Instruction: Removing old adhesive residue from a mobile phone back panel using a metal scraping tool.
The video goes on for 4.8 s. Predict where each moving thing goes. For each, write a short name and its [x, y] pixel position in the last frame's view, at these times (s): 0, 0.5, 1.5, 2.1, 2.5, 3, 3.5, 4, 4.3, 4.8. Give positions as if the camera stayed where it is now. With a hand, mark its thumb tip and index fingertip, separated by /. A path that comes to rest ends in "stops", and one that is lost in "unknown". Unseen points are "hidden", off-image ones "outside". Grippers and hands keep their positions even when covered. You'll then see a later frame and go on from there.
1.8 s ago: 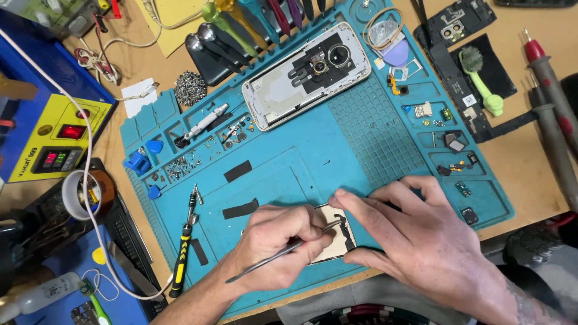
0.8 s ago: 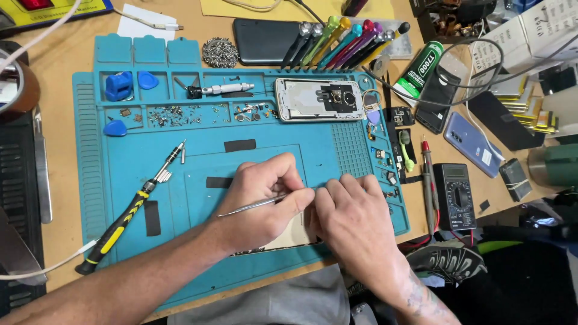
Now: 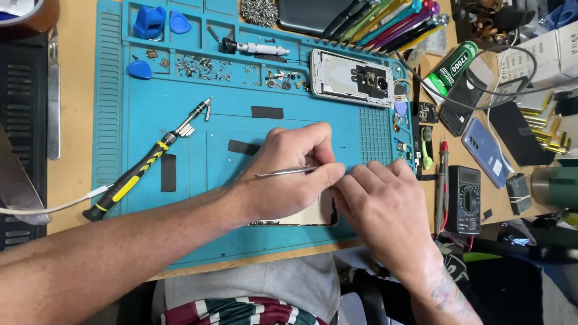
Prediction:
metal scraping tool: [298, 171] [297, 170] [302, 178] [302, 182] stops
right hand: [334, 179]/[355, 199] [337, 188]/[348, 190] [336, 198]/[338, 197] [336, 197]/[338, 192] [338, 197]/[339, 192] [339, 200]/[341, 192] [338, 202]/[342, 200] [338, 202]/[343, 190] [341, 203]/[346, 192] [340, 205]/[342, 189]

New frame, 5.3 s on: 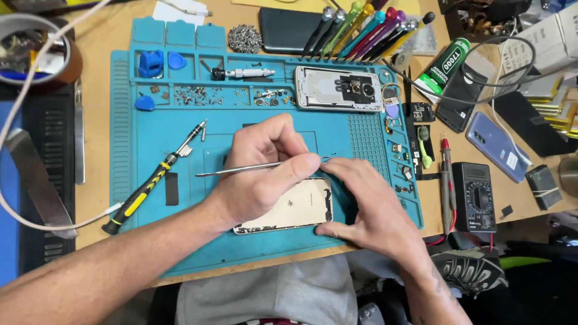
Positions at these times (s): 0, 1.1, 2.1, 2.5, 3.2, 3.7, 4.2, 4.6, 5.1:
metal scraping tool: [262, 167] [249, 208] [305, 244] [307, 236] [306, 235] [305, 228] [306, 217] stops
gold phone back panel: [283, 206] [319, 158] [315, 183] stops
black and yellow screwdriver: [156, 176] [156, 176] [156, 176] [156, 176] [156, 176] [156, 176] [167, 178] stops
left hand: [316, 160]/[297, 163] [319, 206]/[290, 204] [333, 227]/[322, 233] [334, 225]/[321, 227] [331, 224]/[319, 227] [332, 227]/[321, 226] [333, 220]/[325, 216] stops
right hand: [315, 236]/[320, 166] [326, 171]/[350, 94] [341, 232]/[340, 212] [339, 228]/[338, 211] [345, 224]/[337, 210] [345, 221]/[337, 209] [345, 219]/[337, 211] [353, 215]/[338, 210] [350, 216]/[339, 211]

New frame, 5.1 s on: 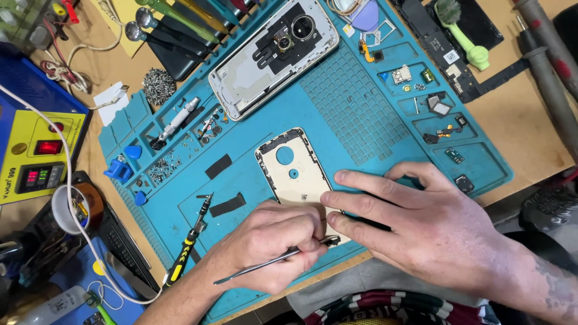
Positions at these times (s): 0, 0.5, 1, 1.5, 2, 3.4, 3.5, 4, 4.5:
metal scraping tool: [275, 261] [276, 259] [276, 258] [267, 251] [266, 238] [286, 232] [287, 232] stops
left hand: [329, 244]/[301, 251] [330, 245]/[301, 252] [331, 247]/[302, 254] [328, 249]/[298, 252] [312, 232]/[285, 238] [293, 237]/[283, 239] [295, 236]/[284, 238] [297, 233]/[285, 241] [291, 237]/[288, 240]
right hand: [352, 225]/[338, 221] [353, 225]/[336, 221] [359, 221]/[337, 222] [358, 226]/[341, 224] [333, 248]/[340, 246] [335, 254]/[334, 249] [334, 253]/[336, 250] [328, 250]/[331, 246] [330, 251]/[332, 250]

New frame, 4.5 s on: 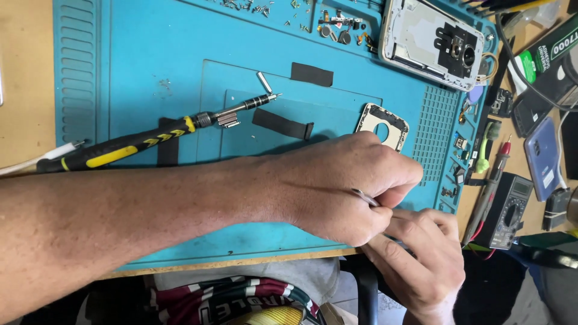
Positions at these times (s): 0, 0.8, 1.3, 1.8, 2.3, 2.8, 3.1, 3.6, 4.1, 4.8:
metal scraping tool: [371, 202] [369, 203] [368, 202] [337, 246] [351, 250] [363, 243] [364, 242] [361, 238] [336, 195] [312, 194]
left hand: [360, 205]/[368, 206] [354, 205]/[368, 211] [369, 206]/[369, 209] [366, 226]/[366, 230] [371, 221]/[372, 233] [377, 218]/[386, 230] [375, 216]/[389, 229] [375, 220]/[384, 230] [345, 224]/[374, 192] [313, 221]/[354, 164]
right hand: [364, 233]/[364, 233] [355, 233]/[356, 235] [371, 234]/[368, 230] [381, 231]/[377, 212] [378, 219]/[377, 211] [376, 220]/[378, 212] [379, 220]/[382, 213] [386, 220]/[386, 214] [374, 248]/[380, 234] [364, 237]/[340, 222]

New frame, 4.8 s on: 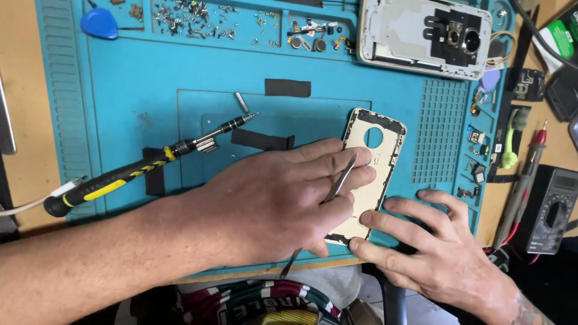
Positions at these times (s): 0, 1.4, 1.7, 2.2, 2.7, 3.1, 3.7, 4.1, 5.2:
left hand: [324, 242]/[360, 185] [337, 218]/[357, 193] [337, 225]/[348, 201] [340, 224]/[360, 187] [324, 235]/[356, 185] [320, 239]/[354, 189] [322, 234]/[360, 180] [319, 237]/[347, 194] [315, 248]/[362, 188]
right hand: [381, 257]/[354, 242] [377, 265]/[348, 248] [375, 265]/[345, 247] [361, 267]/[336, 244] [375, 295]/[355, 251] [365, 268]/[344, 248] [372, 289]/[349, 250] [372, 264]/[346, 247] [376, 289]/[351, 256]

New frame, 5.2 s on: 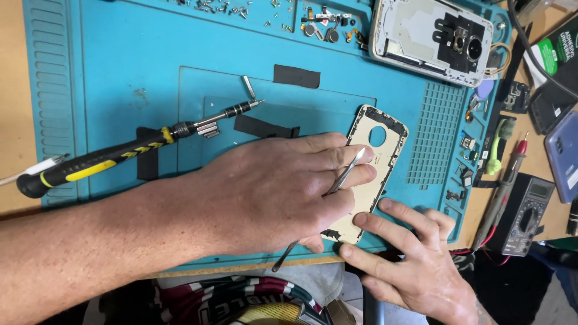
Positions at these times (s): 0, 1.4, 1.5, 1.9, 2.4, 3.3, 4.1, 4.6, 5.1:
metal scraping tool: [320, 209] [320, 213] [320, 234] [286, 269] [283, 270] [288, 268] [290, 264] [290, 261] [293, 257]
left hand: [307, 241]/[362, 180] [321, 270]/[357, 185] [347, 309]/[370, 206] [322, 261]/[334, 261] [319, 250]/[320, 255] [330, 252]/[323, 249] stops
right hand: [367, 284]/[342, 251] [356, 256]/[334, 238] [360, 277]/[341, 245] [374, 259]/[351, 243] [375, 260]/[349, 242] stops

